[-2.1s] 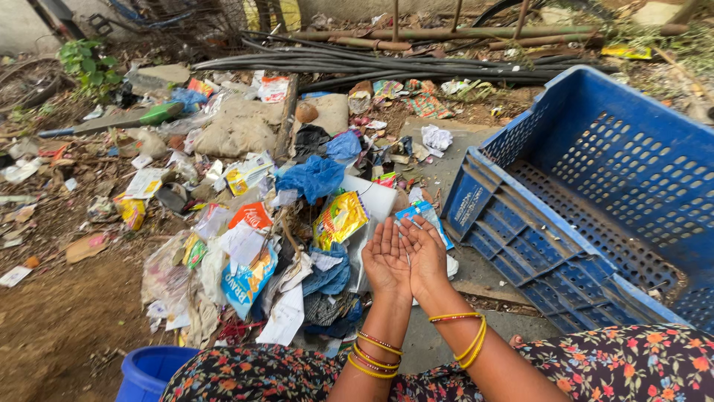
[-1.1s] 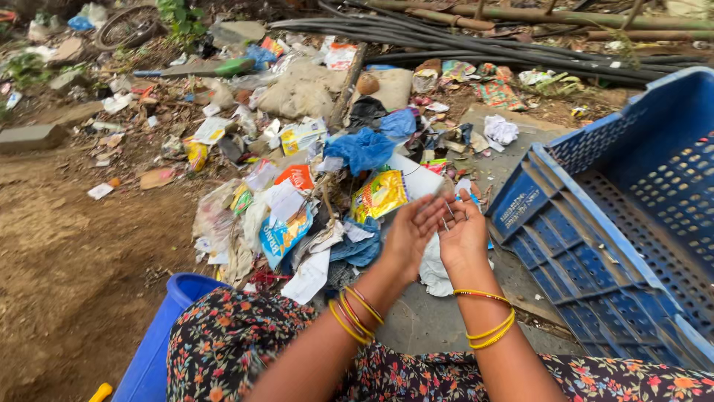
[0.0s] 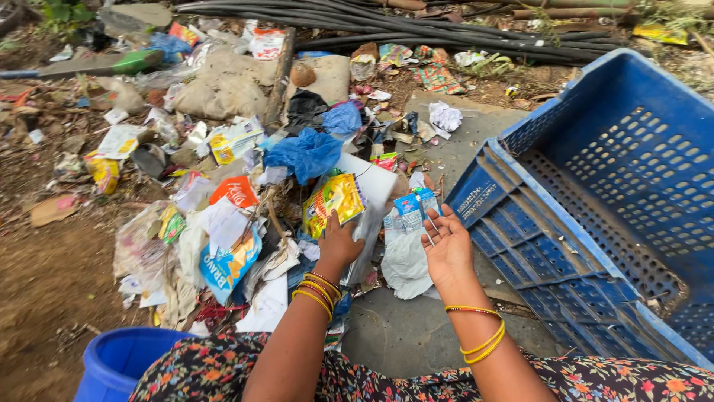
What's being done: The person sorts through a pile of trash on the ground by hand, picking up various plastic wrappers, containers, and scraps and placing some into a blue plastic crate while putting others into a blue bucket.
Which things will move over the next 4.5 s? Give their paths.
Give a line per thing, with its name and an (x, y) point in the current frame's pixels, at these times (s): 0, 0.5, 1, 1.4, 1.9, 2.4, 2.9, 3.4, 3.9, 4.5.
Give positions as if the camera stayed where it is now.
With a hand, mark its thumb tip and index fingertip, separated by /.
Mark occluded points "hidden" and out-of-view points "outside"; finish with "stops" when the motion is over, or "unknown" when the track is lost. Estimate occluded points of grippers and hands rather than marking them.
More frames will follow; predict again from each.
yellow and silver snack packet: (335, 202) (338, 203) (341, 180) (387, 198) (358, 209) (581, 151) (640, 187) hidden hidden hidden
left hand: (362, 243)/(354, 224) (362, 245)/(351, 222) (356, 208)/(344, 195) (358, 203)/(369, 195) (331, 224)/(325, 178) (315, 240)/(313, 190) (303, 238)/(291, 216) (283, 242)/(273, 222) (280, 257)/(275, 237) (278, 252)/(275, 231)
right hand: (442, 220)/(443, 207) (437, 222)/(439, 208) (442, 224)/(443, 211) (406, 222)/(407, 216) (402, 222)/(400, 220) (587, 195)/(583, 176) (636, 214)/(630, 205) (577, 196)/(601, 179) (391, 227)/(391, 219) (339, 266)/(335, 258)

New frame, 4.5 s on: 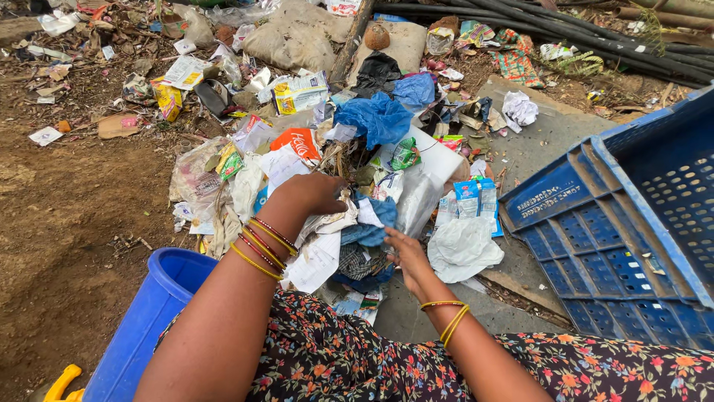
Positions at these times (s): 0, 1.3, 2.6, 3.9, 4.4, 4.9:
crumpled teal-blue plastic bag: (370, 223) outside outside stops
crumpled white plastic bag: (462, 248) (462, 248) (462, 248) (476, 238) (510, 226) (520, 228)
left hand: (342, 211)/(341, 190) (403, 212)/(404, 187) (365, 221)/(366, 200) (369, 227)/(372, 209) (393, 231)/(392, 216) (454, 250)/(452, 205)
right hand: (389, 239)/(384, 231) outside (469, 259)/(473, 253) (475, 256)/(475, 257) (502, 219)/(495, 209) (498, 212)/(487, 196)

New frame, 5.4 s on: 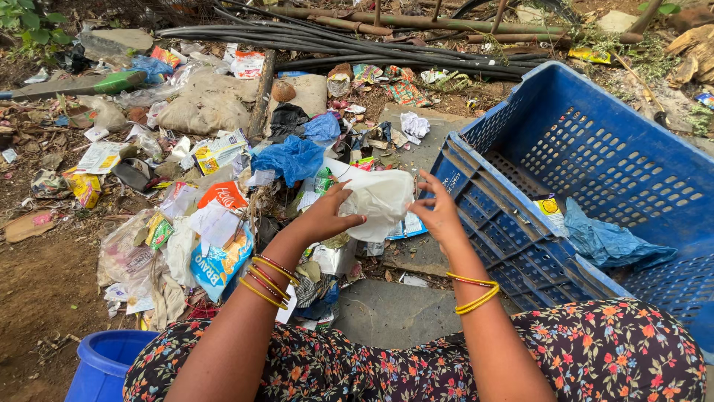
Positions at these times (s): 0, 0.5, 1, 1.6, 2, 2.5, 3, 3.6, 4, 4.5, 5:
crumpled white plastic bag: (377, 202) (375, 220) (475, 141) (520, 184) stops
blue and white wrapper: (408, 226) (408, 226) (408, 226) (408, 226) (408, 226) (408, 226) (408, 226) (408, 226) (408, 226) (396, 184) (401, 198)
left hand: (363, 222)/(351, 194) (368, 237)/(365, 201) (354, 215)/(348, 162) (337, 229)/(334, 179) (323, 246)/(322, 198) (316, 257)/(317, 228) (311, 252)/(312, 229) (311, 250)/(311, 227) (310, 250)/(311, 227) (305, 250)/(306, 226) (305, 248)/(305, 226)
right hand: (407, 207)/(421, 172) (399, 208)/(399, 191) (516, 163)/(526, 149) (505, 170)/(550, 146) (423, 194)/(433, 176) (403, 238)/(406, 233) (390, 230)/(403, 228) (393, 225)/(397, 226) (392, 224)/(396, 226) (400, 231)/(402, 235) (402, 238)/(407, 237)

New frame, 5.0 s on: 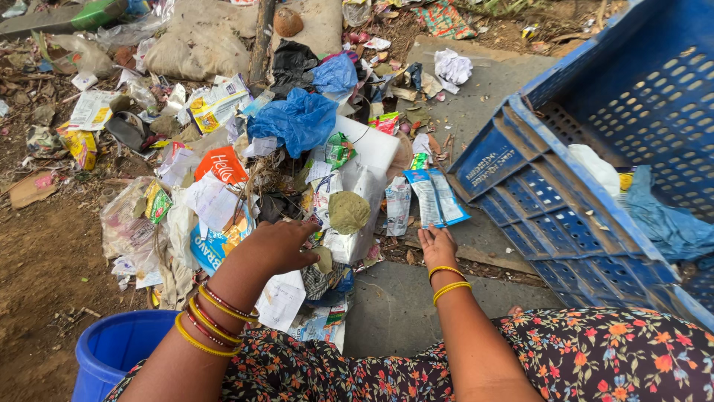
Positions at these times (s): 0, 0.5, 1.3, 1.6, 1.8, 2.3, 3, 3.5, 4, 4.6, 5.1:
blue and white wrapper: (435, 198) (415, 191) outside outside stops
clear plastic pouch: (355, 219) (355, 219) (355, 219) (355, 219) (355, 219) (355, 219) (355, 219) (353, 209) (380, 172) (382, 167) (364, 189)
left hand: (314, 261)/(315, 229) (313, 251)/(313, 218) (318, 242)/(320, 211) (306, 236)/(304, 205) (291, 234)/(286, 202) (269, 248)/(261, 219) (257, 259)/(254, 230) (258, 261)/(257, 231) (274, 244)/(270, 214) (329, 172)/(296, 133) (318, 186)/(302, 147)
right hand: (430, 225)/(435, 222) (425, 223)/(427, 214) (630, 195)/(637, 194) (589, 195)/(614, 176) (544, 191)/(559, 169) (406, 220)/(403, 209) (350, 261)/(374, 239) (342, 258)/(353, 245) (389, 220)/(386, 214) (435, 222)/(429, 204) (427, 224)/(425, 195)

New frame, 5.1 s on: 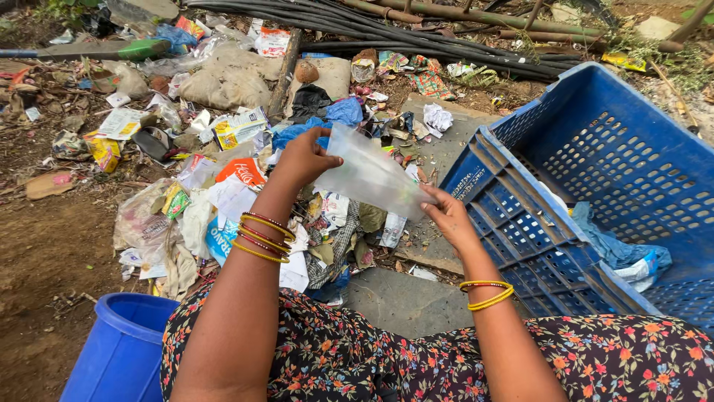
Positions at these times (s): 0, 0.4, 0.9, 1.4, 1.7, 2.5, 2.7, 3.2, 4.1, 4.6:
clear plastic pouch: (374, 173) (370, 184) (384, 180) (397, 159) (522, 129) (574, 206) stops
white paper sheet: (231, 199) (231, 199) (231, 199) (231, 199) (231, 199) (231, 199) (231, 199) (231, 199) (231, 199) (215, 185)
left hand: (340, 163)/(330, 135) (350, 162)/(345, 123) (368, 156)/(360, 119) (346, 137)/(330, 109) (344, 137)/(329, 109) (317, 151)/(302, 123) (301, 163)/(287, 134) (250, 192)/(239, 161) (224, 224)/(197, 212) (224, 210)/(202, 210)
right hand: (421, 208)/(420, 186) (406, 217)/(418, 180) (393, 218)/(406, 192) (435, 190)/(437, 186) (536, 172)/(542, 166) (496, 175)/(499, 165) (464, 174)/(466, 162) (416, 179)/(416, 168) (379, 199)/(376, 193) (372, 204)/(369, 199)

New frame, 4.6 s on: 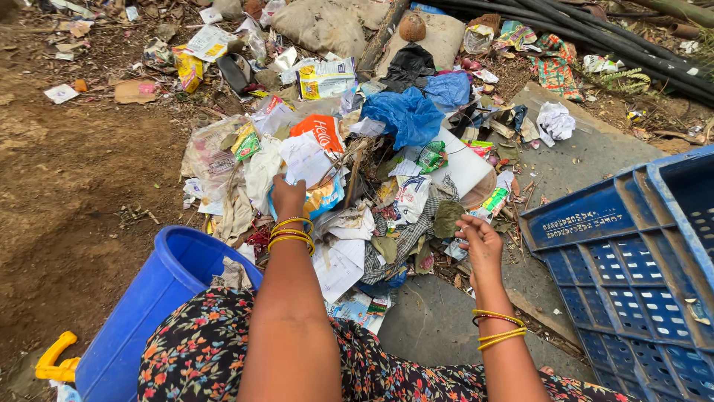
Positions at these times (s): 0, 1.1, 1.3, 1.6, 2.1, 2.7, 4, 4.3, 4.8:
white paper sheet: (305, 160) (498, 78) (601, 151) (632, 201) (680, 216) outside hidden hidden hidden
blue Bravo snack packet: (318, 199) (318, 199) (318, 199) (318, 199) (318, 199) (318, 199) (318, 199) (325, 206) (334, 195)
left hand: (302, 181)/(281, 175) (449, 135)/(446, 127) (523, 202)/(525, 189) (581, 259)/(593, 250) (614, 282)/(642, 271) (530, 179)/(531, 153) (333, 227)/(319, 210) (333, 226)/(319, 210) (325, 197)/(320, 194)
right hand: (467, 225)/(463, 218) (543, 222)/(536, 205) (573, 240)/(564, 221) (586, 231)/(577, 228) (653, 234)/(648, 223) outside (546, 324)/(527, 286) (541, 323)/(517, 283) (547, 321)/(526, 284)

